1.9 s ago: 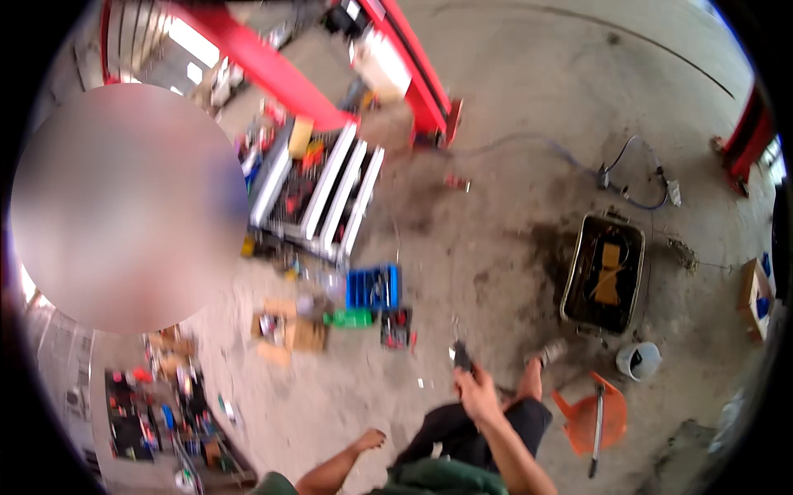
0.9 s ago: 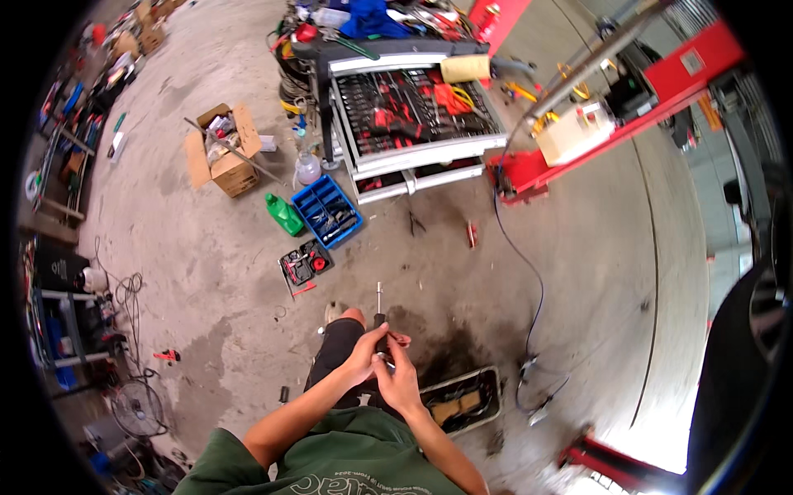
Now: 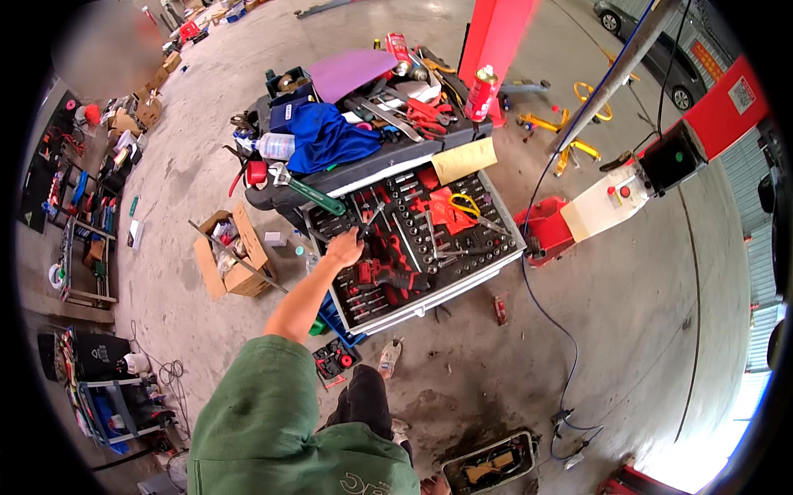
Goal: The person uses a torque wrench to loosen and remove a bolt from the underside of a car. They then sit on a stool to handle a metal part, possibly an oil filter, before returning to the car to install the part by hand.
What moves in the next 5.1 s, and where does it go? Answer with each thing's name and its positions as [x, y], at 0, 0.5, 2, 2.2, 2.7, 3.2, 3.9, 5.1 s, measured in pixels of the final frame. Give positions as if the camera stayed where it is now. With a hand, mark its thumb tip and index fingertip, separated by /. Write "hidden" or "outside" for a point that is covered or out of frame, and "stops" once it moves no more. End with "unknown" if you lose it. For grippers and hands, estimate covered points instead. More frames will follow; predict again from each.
left hand: [362, 242]/[355, 230] [352, 238]/[346, 225] [450, 489]/[449, 482] outside outside outside outside unknown
right hand: [436, 471]/[432, 472] [444, 440]/[437, 443] [341, 476]/[337, 471] [340, 488]/[336, 484] outside outside outside outside

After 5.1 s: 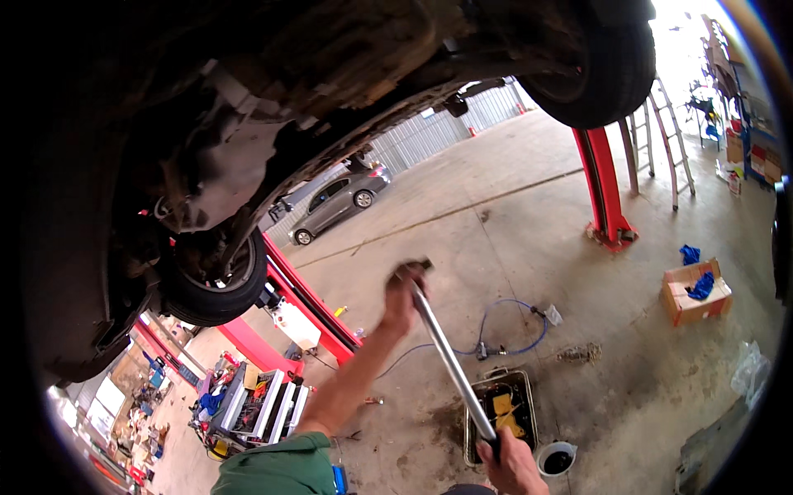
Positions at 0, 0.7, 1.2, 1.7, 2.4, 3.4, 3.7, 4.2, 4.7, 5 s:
long silver torque wrench with black grip: [451, 361] [263, 265] [253, 272] [296, 220] [298, 176] [274, 237] [295, 190] [288, 193] [284, 217] [283, 218]
left hand: [411, 264]/[419, 273] [218, 138]/[244, 144] [216, 133]/[239, 149] [249, 140]/[252, 159] [254, 140]/[250, 159] [232, 129]/[244, 159] [252, 149]/[235, 143] [239, 123]/[225, 111] [237, 149]/[225, 130] [234, 150]/[238, 147]
right hand: [483, 445]/[493, 435] [316, 334]/[330, 326] [290, 353]/[308, 339] [342, 273]/[356, 273] [335, 193]/[346, 194] [312, 306]/[339, 319] [341, 227]/[358, 231] [333, 230]/[353, 238] [325, 272]/[349, 285] [322, 272]/[345, 284]

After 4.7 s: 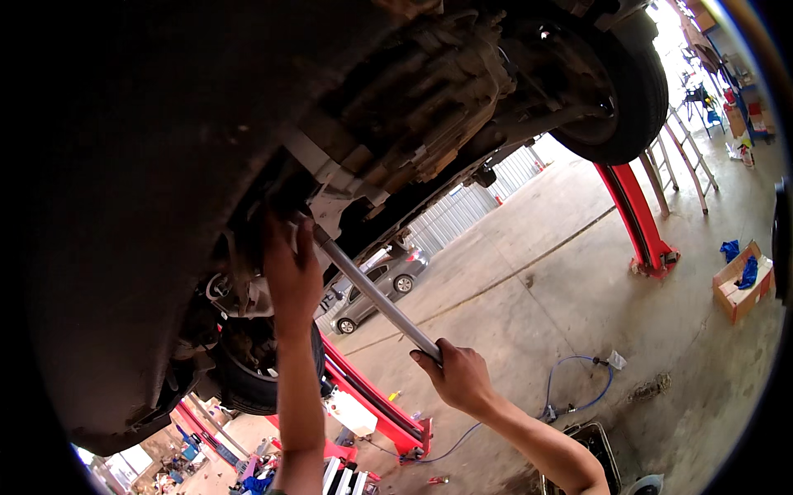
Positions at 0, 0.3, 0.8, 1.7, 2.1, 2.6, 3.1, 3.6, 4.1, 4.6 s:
long silver torque wrench with black grip: [377, 297] [374, 299] [372, 298] [359, 314] [366, 261] [331, 342] [360, 304] [362, 262] [344, 337] [355, 339]
left hand: [310, 225]/[292, 204] [304, 227]/[305, 225] [309, 220]/[291, 214] [310, 198]/[289, 179] [310, 193]/[296, 179] [298, 196]/[283, 183] [312, 191]/[294, 179] [312, 195]/[290, 179] [306, 195]/[287, 183] [307, 194]/[291, 175]
right hand: [416, 354]/[441, 364] [412, 354]/[437, 364] [411, 352]/[434, 361] [395, 385]/[418, 392] [405, 294]/[421, 296] [358, 441]/[372, 432] [413, 373]/[426, 370] [404, 292]/[412, 287] [372, 428]/[385, 406] [391, 410]/[393, 393]

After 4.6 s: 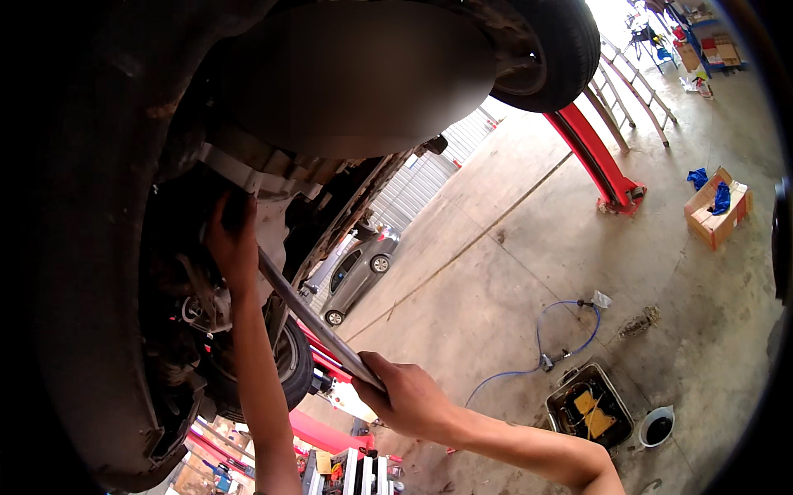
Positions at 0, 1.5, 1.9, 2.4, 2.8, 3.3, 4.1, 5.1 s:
long silver torque wrench with black grip: [316, 325] [339, 291] [335, 264] [336, 287] [353, 338] [355, 305] [354, 313] [339, 277]
left hand: [249, 202]/[233, 188] [207, 229]/[230, 183] [230, 227]/[251, 194] [228, 209]/[246, 179] [224, 184]/[241, 159] [253, 173]/[257, 156] [215, 195]/[231, 172] [203, 233]/[245, 208]
right hand: [362, 386]/[362, 370] [424, 338]/[434, 338] [415, 302]/[422, 300] [419, 339]/[433, 338] [388, 439]/[418, 445] [437, 375]/[455, 386] [437, 377]/[449, 379] [427, 321]/[436, 324]

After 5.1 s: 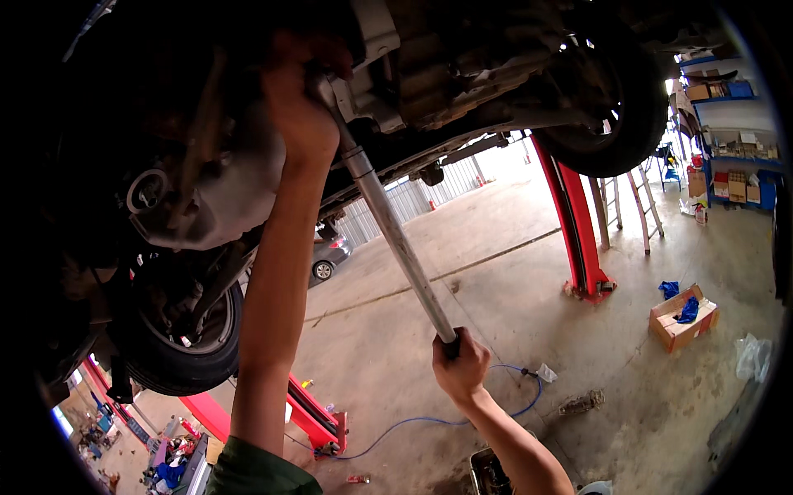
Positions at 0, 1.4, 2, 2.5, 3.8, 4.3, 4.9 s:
long silver torque wrench with black grip: [393, 233] [468, 296] [422, 295] [435, 315] [420, 298] [421, 288] [434, 287]
left hand: [265, 51]/[337, 67] [311, 45]/[345, 41] [294, 60]/[306, 48] [263, 31]/[296, 8] unknown
right hand: [441, 333]/[450, 340] outside [480, 430]/[498, 431] [480, 439]/[500, 437] [468, 409]/[488, 404] [464, 394]/[478, 394] [476, 407]/[499, 427]

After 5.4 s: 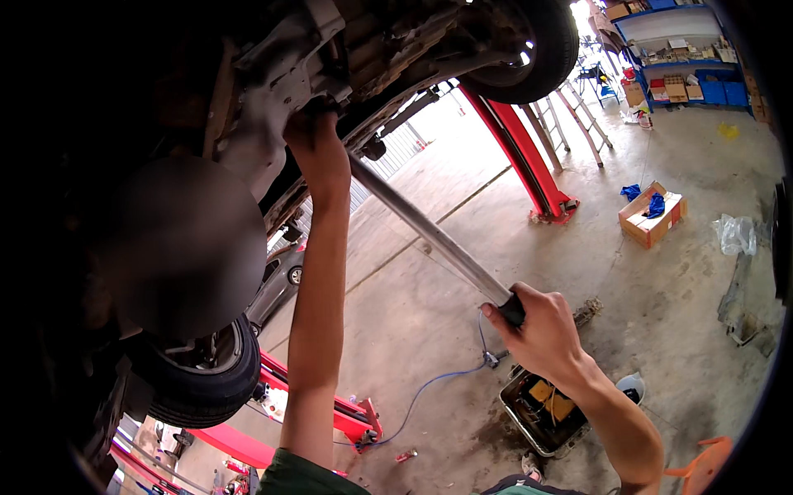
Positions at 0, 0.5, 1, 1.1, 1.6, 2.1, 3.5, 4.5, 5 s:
long silver torque wrench with black grip: [425, 228] [401, 192] [403, 185] [401, 186] [361, 182] [355, 176] [367, 192] [381, 211] [403, 217]
left hand: [329, 115]/[311, 98] [331, 109]/[324, 107] [322, 103]/[325, 104] [328, 105]/[331, 107] [336, 120]/[327, 118] [345, 126]/[334, 138] [318, 108]/[320, 112] [307, 108]/[318, 123] [311, 105]/[316, 113]
right hand: [490, 305]/[520, 316] [454, 251]/[476, 263] [459, 258]/[491, 270] [458, 260]/[488, 271] [401, 234]/[408, 240] [382, 223]/[400, 235] [415, 254]/[424, 255] [433, 289]/[465, 307] [468, 286]/[480, 298]

